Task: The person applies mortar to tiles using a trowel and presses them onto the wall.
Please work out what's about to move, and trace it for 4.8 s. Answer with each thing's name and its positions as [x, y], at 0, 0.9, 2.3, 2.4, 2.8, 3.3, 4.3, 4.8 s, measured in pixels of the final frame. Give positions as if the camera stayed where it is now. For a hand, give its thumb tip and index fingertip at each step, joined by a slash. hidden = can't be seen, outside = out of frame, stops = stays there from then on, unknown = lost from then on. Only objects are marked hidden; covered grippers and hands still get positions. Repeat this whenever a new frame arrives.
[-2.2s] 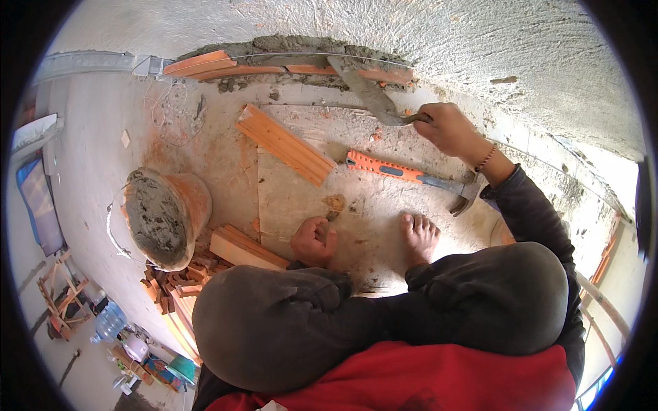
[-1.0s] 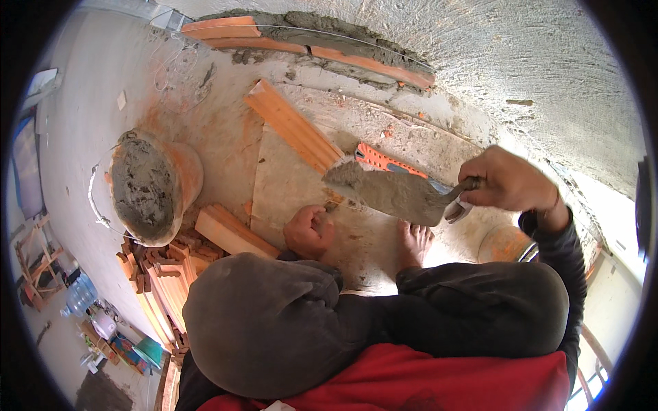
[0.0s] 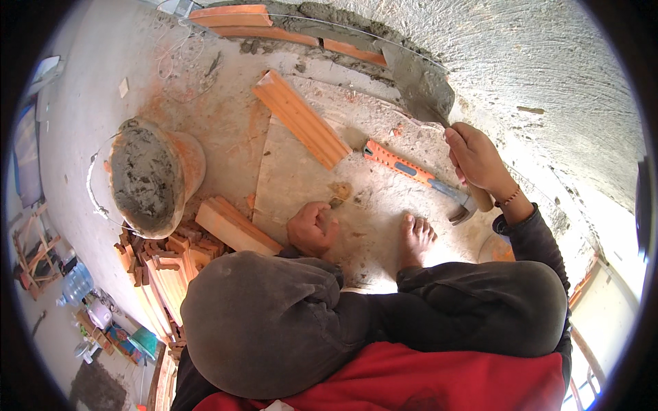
steel trowel with wooden handle: [432, 103] [420, 104] [413, 123] [391, 124] [181, 147] [387, 106] [439, 112] [439, 106]
left hand: [333, 218]/[326, 208] [334, 218]/[326, 207] [336, 219]/[328, 206] [337, 219]/[329, 204] [341, 219]/[330, 202] [348, 221]/[335, 202] [340, 219]/[330, 204] [339, 219]/[329, 204]
right hand: [447, 130]/[453, 152] [444, 124]/[444, 147] [436, 158]/[438, 171] [422, 162]/[426, 174] [249, 163]/[239, 150] [419, 134]/[425, 149] [465, 139]/[468, 158] [457, 151]/[466, 150]

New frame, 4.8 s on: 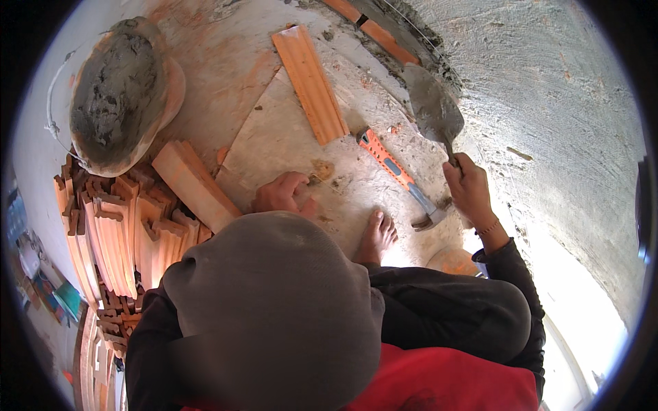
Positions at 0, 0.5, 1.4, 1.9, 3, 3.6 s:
steel trowel with wooden handle: [441, 121] [451, 118] outside hidden hidden outside
left hand: [310, 198]/[302, 180] [308, 197]/[303, 181] [323, 185]/[324, 180] [330, 184]/[329, 185] [325, 179]/[324, 163] [324, 174]/[320, 166]
right hand: [445, 165]/[451, 167] [449, 160]/[454, 160] [515, 68]/[514, 62] unknown

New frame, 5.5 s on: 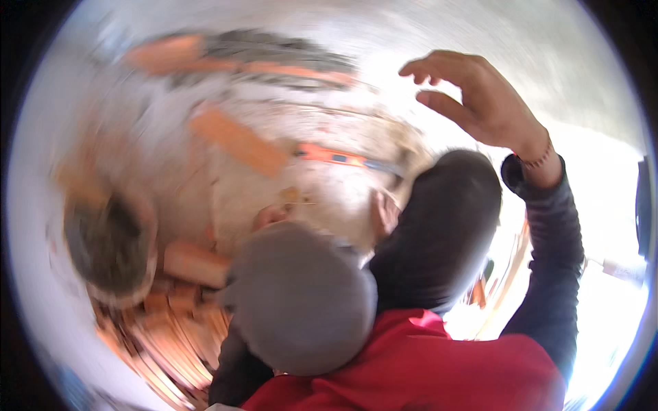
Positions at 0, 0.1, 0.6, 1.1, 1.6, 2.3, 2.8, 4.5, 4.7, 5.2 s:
wet ribbed terracotta tile: hidden hidden hidden hidden hidden [458, 302] [460, 298] [517, 263] [503, 189] [295, 196]
left hand: [292, 212]/[284, 207] [286, 212]/[279, 208] [241, 182]/[240, 179] [272, 126]/[274, 123] [300, 127]/[294, 122] [310, 138]/[304, 127] [311, 134]/[306, 125] [336, 164]/[327, 156] [356, 189]/[351, 175] [256, 212]/[286, 148]
right hand: [420, 108]/[406, 89] [464, 118]/[456, 100] [496, 286]/[495, 286] [466, 309]/[469, 309] [478, 305]/[479, 304] [461, 304]/[463, 314] [461, 296]/[463, 298] [506, 279]/[509, 271] [516, 219]/[513, 202] [326, 204]/[316, 202]

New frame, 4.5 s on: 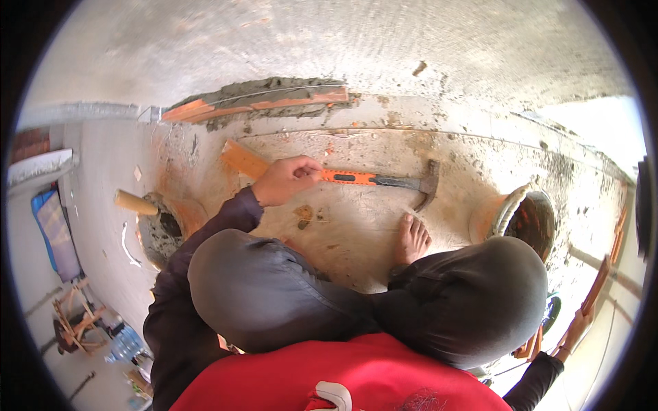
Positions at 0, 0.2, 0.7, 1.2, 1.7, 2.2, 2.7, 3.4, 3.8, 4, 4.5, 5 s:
steel trowel with wooden handle: [159, 216] [159, 216] [159, 216] [153, 225] [155, 223] [206, 163] [572, 211] [529, 254] [525, 257] [518, 261] [510, 270] [516, 264]
wet ribbed terracotta tile: [595, 288] [561, 183] [255, 215] [247, 225] [252, 216] [259, 219] [223, 166] [353, 124] [363, 129] [363, 130] [366, 131] [385, 138]
left hand: [317, 180]/[317, 172] [339, 203]/[342, 188] [221, 227]/[249, 177] [222, 233]/[237, 209] [226, 222]/[245, 197] [231, 221]/[251, 198] [174, 153]/[210, 128] [337, 66]/[379, 100] [351, 74]/[390, 109] [351, 76]/[389, 111] [356, 73]/[390, 107] [373, 83]/[408, 116]
right hand: [579, 311]/[586, 298] [580, 229]/[577, 202] [273, 221]/[281, 219] [139, 214]/[140, 208] [156, 215]/[157, 196] [195, 160]/[221, 133] [576, 277]/[581, 272] [534, 281]/[533, 285] [533, 285]/[533, 290] [529, 284]/[529, 287] [526, 292]/[529, 294] [531, 296]/[533, 309]

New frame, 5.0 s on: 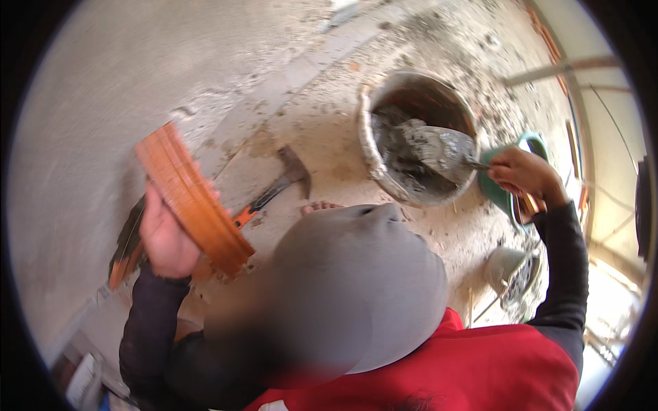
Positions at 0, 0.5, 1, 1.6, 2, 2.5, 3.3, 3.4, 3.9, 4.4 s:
steel trowel with wooden handle: [452, 155] [318, 58] [297, 110] [350, 110] [269, 155] [426, 62] [453, 158] [454, 162] [434, 180] [411, 176]
wet ribbed terracotta tile: [192, 200] [192, 213] [184, 247] [179, 237] [181, 244] [145, 229] [143, 227] [144, 227] [147, 224] [154, 224]
left hand: [145, 180]/[196, 163] [136, 178]/[204, 161] [122, 202]/[186, 195] [113, 192]/[169, 174] [116, 190]/[144, 169] [97, 209]/[126, 171] [108, 205]/[131, 171] [110, 203]/[132, 169] [110, 201]/[133, 167] [114, 203]/[139, 170]
right hand: [493, 174]/[506, 184] [377, 141]/[371, 121] [352, 130]/[335, 111] [398, 127]/[385, 113] [332, 149]/[303, 141] [473, 124]/[474, 115] [481, 167]/[484, 160] [482, 172]/[488, 163] [464, 188]/[470, 184] [447, 195]/[458, 205]

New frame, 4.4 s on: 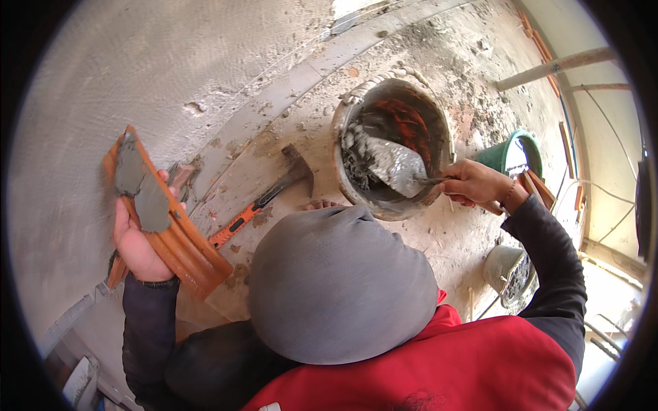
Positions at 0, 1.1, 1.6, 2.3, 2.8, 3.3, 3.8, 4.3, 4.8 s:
steel trowel with wooden handle: [406, 172] [260, 156] [299, 133] [250, 174] [291, 112] [221, 181] [285, 98] [205, 184] [240, 178]
wet ribbed terracotta tile: [161, 216] [155, 217] [155, 209] [147, 201] [141, 212] [153, 220] [142, 295] [198, 290] [174, 277]
left hand: [123, 194]/[149, 163] [92, 185]/[122, 141] [97, 179]/[124, 136] [89, 183]/[107, 141] [91, 190]/[104, 154] [99, 194]/[122, 160] [111, 306]/[109, 278] [182, 311]/[175, 287] [163, 294]/[156, 276]
right hand: [441, 187]/[452, 196] [301, 146]/[275, 131] [336, 115]/[308, 100] [273, 161]/[250, 151] [310, 118]/[297, 102] [261, 153]/[323, 139] [346, 94]/[369, 87] [244, 179]/[245, 169] [275, 187]/[274, 182]

